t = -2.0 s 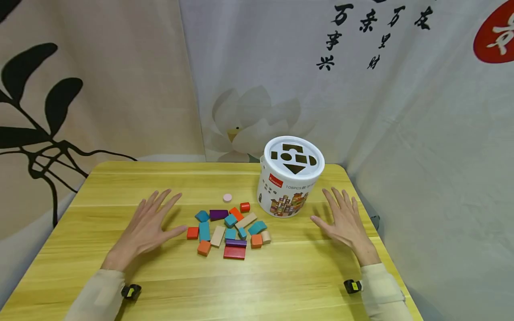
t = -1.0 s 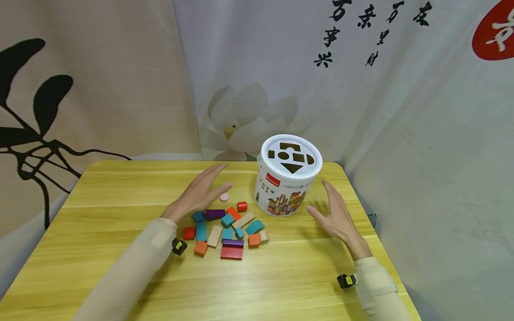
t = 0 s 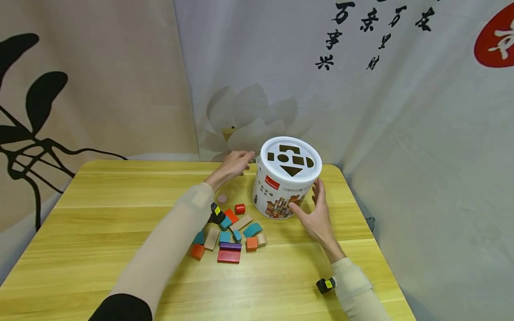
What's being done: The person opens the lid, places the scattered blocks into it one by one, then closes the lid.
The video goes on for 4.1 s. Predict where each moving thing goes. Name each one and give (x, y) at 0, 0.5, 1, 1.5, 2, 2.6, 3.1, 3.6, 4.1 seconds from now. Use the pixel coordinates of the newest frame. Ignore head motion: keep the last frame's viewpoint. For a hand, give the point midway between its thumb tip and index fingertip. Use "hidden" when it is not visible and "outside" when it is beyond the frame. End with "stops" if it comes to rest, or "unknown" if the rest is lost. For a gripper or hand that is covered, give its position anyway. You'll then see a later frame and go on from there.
white toy block bucket: (283, 190) (283, 190) (283, 190) (283, 190) (283, 189) (283, 190) (283, 190) (282, 186) (259, 180)
white shape-sorter lid: (291, 160) (291, 160) (291, 160) (291, 160) (291, 160) (291, 160) (292, 159) (290, 151) (264, 143)
left hand: (250, 154) (257, 159) (256, 153) (262, 138) (279, 137) (287, 142) (287, 141) (282, 136) (251, 127)
right hand: (302, 190) (296, 188) (296, 187) (297, 187) (296, 186) (295, 187) (295, 188) (294, 182) (272, 175)

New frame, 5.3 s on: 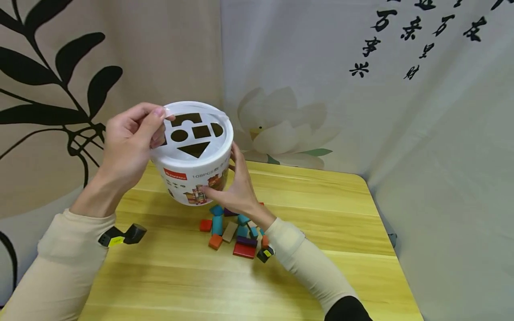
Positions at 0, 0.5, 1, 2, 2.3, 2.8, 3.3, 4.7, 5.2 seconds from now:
white toy block bucket: (194, 174) (168, 186) (169, 198) (175, 200) stops
white shape-sorter lid: (191, 134) (164, 148) (164, 162) (169, 165) stops
left hand: (164, 117) (137, 133) (139, 148) (157, 153) (160, 150) (151, 146) (139, 140) unknown
right hand: (212, 165) (187, 174) (187, 185) (193, 188) stops

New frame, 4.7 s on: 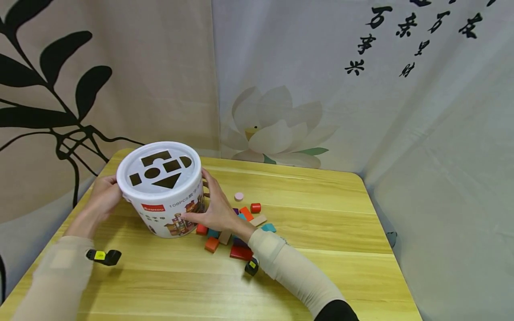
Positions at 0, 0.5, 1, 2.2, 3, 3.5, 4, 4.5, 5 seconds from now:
right hand: (187, 191) (188, 192) (191, 191) (164, 194) (158, 199) (157, 200) (157, 199) (157, 199) (157, 192)

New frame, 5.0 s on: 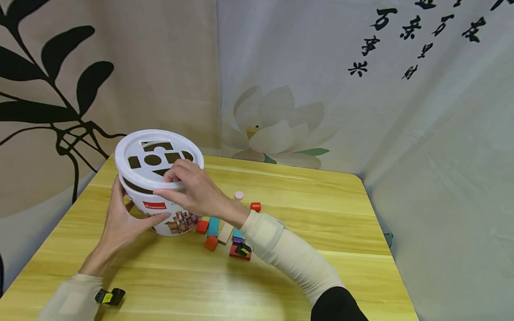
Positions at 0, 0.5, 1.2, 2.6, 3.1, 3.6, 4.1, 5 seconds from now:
white shape-sorter lid: (160, 159) (169, 143) (232, 150) (338, 193) (341, 198) (339, 196) stops
left hand: (143, 192) (144, 192) (140, 187) (155, 201) stops
right hand: (159, 190) (176, 171) (237, 172) (330, 207) (332, 208) (327, 208) (322, 213) (320, 204)

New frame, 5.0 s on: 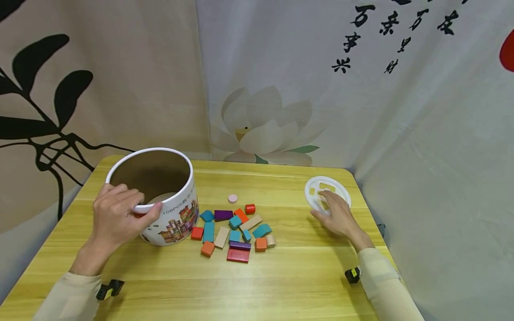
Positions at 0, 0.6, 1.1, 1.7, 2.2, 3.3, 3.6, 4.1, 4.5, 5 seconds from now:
natural wood cylinder block: (271, 241) (271, 241) (271, 241) (271, 241) (271, 241) (268, 218) (256, 207) (228, 193) (206, 180) (173, 167)
right hand: (312, 202) (295, 205) (274, 225) (265, 243) (264, 243) (262, 221) (250, 210) (222, 196) (199, 183) (167, 169)

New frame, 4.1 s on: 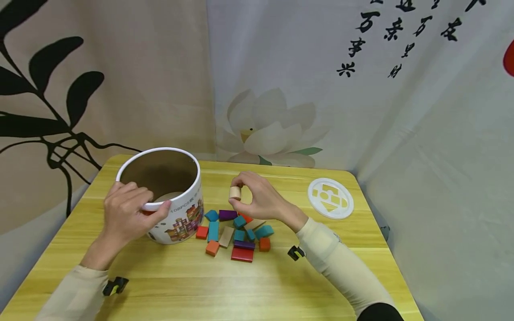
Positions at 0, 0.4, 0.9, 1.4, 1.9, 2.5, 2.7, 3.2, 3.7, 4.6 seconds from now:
natural wood cylinder block: (234, 193) (213, 180) (182, 166) (166, 168) hidden hidden hidden hidden hidden hidden
right hand: (229, 196) (207, 182) (176, 168) (161, 170) (153, 166) (149, 165) (155, 167) (190, 177) (236, 199) (260, 231)

